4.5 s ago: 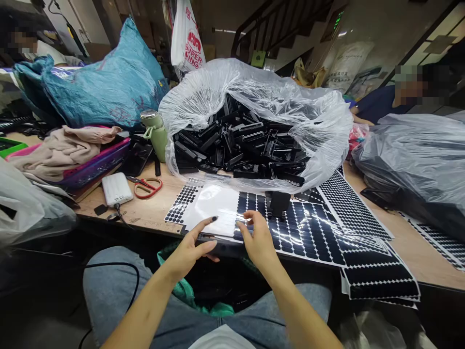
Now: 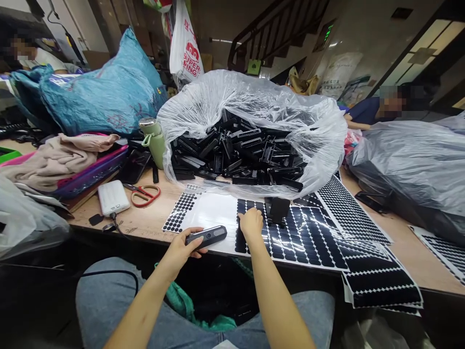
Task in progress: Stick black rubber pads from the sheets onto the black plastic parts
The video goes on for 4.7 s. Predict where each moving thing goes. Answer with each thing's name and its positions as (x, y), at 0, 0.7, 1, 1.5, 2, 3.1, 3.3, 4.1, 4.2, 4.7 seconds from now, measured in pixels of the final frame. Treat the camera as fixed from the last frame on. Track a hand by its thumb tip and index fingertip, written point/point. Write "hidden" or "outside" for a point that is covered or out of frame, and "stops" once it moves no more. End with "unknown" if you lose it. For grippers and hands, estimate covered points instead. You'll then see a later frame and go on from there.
black plastic part: (206, 238) (209, 237) (213, 239) (216, 245) (217, 245) hidden hidden hidden hidden hidden
black plastic part: hidden hidden hidden hidden hidden (195, 165) (178, 189) (190, 221) (209, 222) (241, 227)
oblong black rubber pad: hidden (236, 215) (231, 234) hidden hidden hidden hidden hidden hidden hidden
round black rubber pad: hidden hidden hidden hidden hidden hidden hidden (218, 210) (230, 215) hidden
left hand: (205, 236)/(202, 229) (205, 237)/(205, 229) (207, 241)/(209, 231) (211, 246)/(213, 234) (211, 246)/(213, 235) (201, 168)/(195, 166) (182, 184)/(186, 183) (190, 215)/(191, 204) (210, 221)/(211, 209) (244, 233)/(245, 217)
right hand: (241, 213)/(249, 212) (241, 215)/(240, 219) (234, 233)/(238, 238) (236, 237)/(239, 242) (239, 239)/(245, 237) (228, 224)/(228, 227) (191, 215)/(191, 212) (221, 208)/(219, 212) (234, 213)/(233, 217) (254, 223)/(252, 227)

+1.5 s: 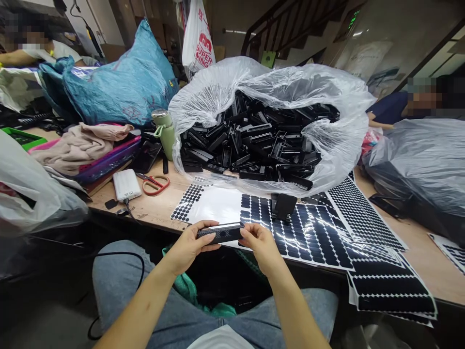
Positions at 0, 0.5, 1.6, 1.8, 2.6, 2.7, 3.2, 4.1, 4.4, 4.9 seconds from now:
black plastic part: hidden hidden (203, 156) (186, 179) (197, 210) (215, 212) (245, 219) (240, 224) (237, 226) (221, 218)
round black rubber pad: hidden hidden hidden hidden (224, 202) (235, 207) hidden hidden hidden hidden
left hand: (215, 234)/(218, 224) (216, 234)/(218, 225) (209, 160)/(203, 158) (190, 174)/(194, 174) (197, 203)/(198, 194) (215, 210)/(217, 200) (249, 225)/(251, 210) (243, 229)/(246, 215) (238, 227)/(241, 215) (222, 231)/(222, 212)
right hand: (240, 228)/(243, 233) (243, 230)/(249, 229) (233, 216)/(233, 219) (198, 205)/(197, 202) (227, 200)/(225, 204) (239, 204)/(238, 209) (259, 216)/(257, 220) (251, 221)/(250, 226) (250, 212)/(251, 211) (250, 203)/(250, 203)

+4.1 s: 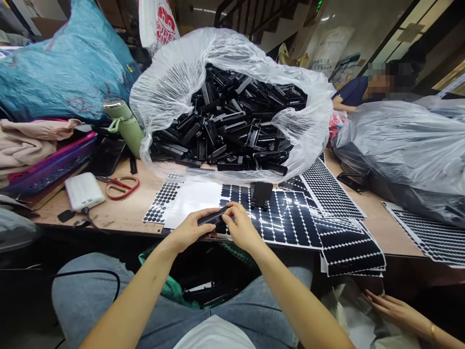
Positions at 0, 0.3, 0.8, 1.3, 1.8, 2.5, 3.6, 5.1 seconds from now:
black plastic part: (214, 220) (212, 223) (196, 217) (193, 218) (194, 224) (200, 226) hidden hidden
black plastic part: hidden hidden hidden hidden hidden hidden (198, 272) (216, 252)
left hand: (217, 225)/(221, 210) (212, 223)/(216, 211) (196, 230)/(197, 209) (192, 228)/(194, 211) (200, 232)/(207, 214) (205, 233)/(208, 215) (200, 252)/(203, 254) (217, 231)/(214, 221)
right hand: (226, 215)/(225, 220) (226, 206)/(227, 205) (228, 196)/(228, 197) (214, 203)/(213, 206) (202, 220)/(204, 226) (206, 221)/(210, 221) (161, 211)/(160, 210) (229, 243)/(229, 247)

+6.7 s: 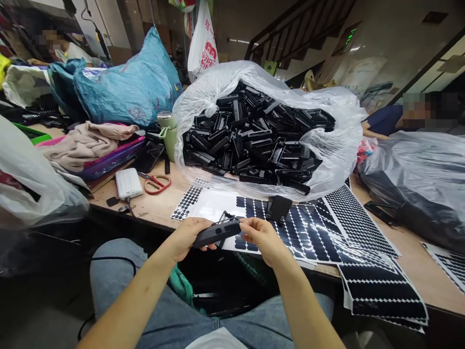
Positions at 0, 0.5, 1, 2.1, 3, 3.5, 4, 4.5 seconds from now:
black plastic part: (217, 233) (218, 243) (217, 234) (223, 240) hidden hidden hidden hidden
black plastic part: hidden hidden hidden hidden hidden hidden (243, 175) (165, 200)
left hand: (216, 222)/(219, 230) (215, 227)/(214, 240) (216, 223)/(219, 232) (223, 228)/(223, 236) (231, 232)/(231, 219) (229, 230)/(229, 217) (224, 200)/(222, 198) (165, 201)/(163, 194)
right hand: (242, 223)/(244, 229) (238, 233)/(243, 240) (246, 228)/(249, 233) (247, 233)/(247, 239) (264, 236)/(266, 235) (268, 178)/(279, 171) (248, 180)/(251, 175) (204, 198)/(205, 198)

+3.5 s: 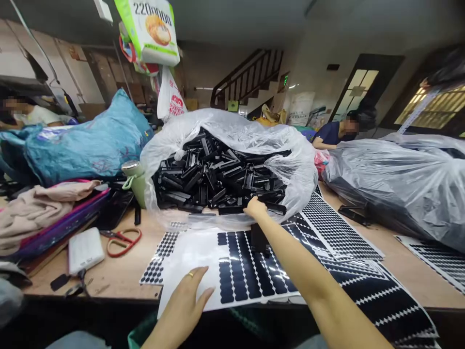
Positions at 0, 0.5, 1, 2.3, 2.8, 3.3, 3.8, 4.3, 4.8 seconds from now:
black plastic part: hidden (218, 212) (127, 268) (164, 262) (158, 272) (192, 272) (202, 274) (213, 272) (205, 267)
left hand: (209, 285)/(209, 267) (198, 248)/(199, 244) (126, 270)/(125, 260) (156, 284)/(162, 266) (152, 281)/(154, 263) (193, 279)/(196, 262) (204, 282)/(207, 265) (208, 280)/(209, 266) (202, 276)/(202, 261)
right hand: (245, 208)/(255, 198) (224, 216)/(227, 209) (180, 248)/(181, 248) (191, 226)/(193, 226) (188, 224)/(189, 228) (208, 261)/(210, 266) (220, 264)/(222, 271) (240, 242)/(245, 240) (241, 241)/(243, 239)

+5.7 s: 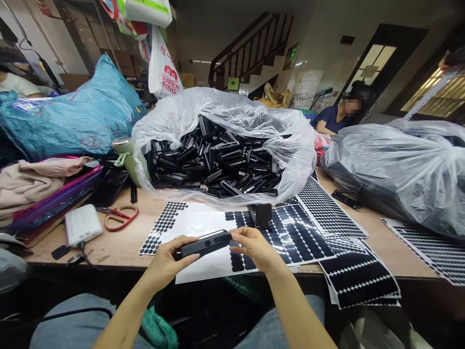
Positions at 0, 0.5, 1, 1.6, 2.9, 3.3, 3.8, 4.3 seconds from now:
black plastic part: (204, 245) (211, 252) (213, 252) hidden hidden hidden hidden hidden
black plastic part: hidden hidden hidden (190, 287) (165, 285) (181, 267) (199, 267) (202, 260)
left hand: (197, 254)/(200, 240) (204, 260)/(208, 246) (207, 262)/(210, 247) (181, 282)/(186, 272) (168, 271)/(176, 265) (189, 250)/(195, 243) (205, 251)/(209, 240) (202, 249)/(205, 241)
right hand: (232, 232)/(233, 237) (236, 241)/(240, 247) (238, 242)/(240, 249) (199, 219)/(200, 218) (182, 211)/(184, 214) (194, 257)/(194, 262) (211, 257)/(210, 263) (235, 238)/(238, 236)

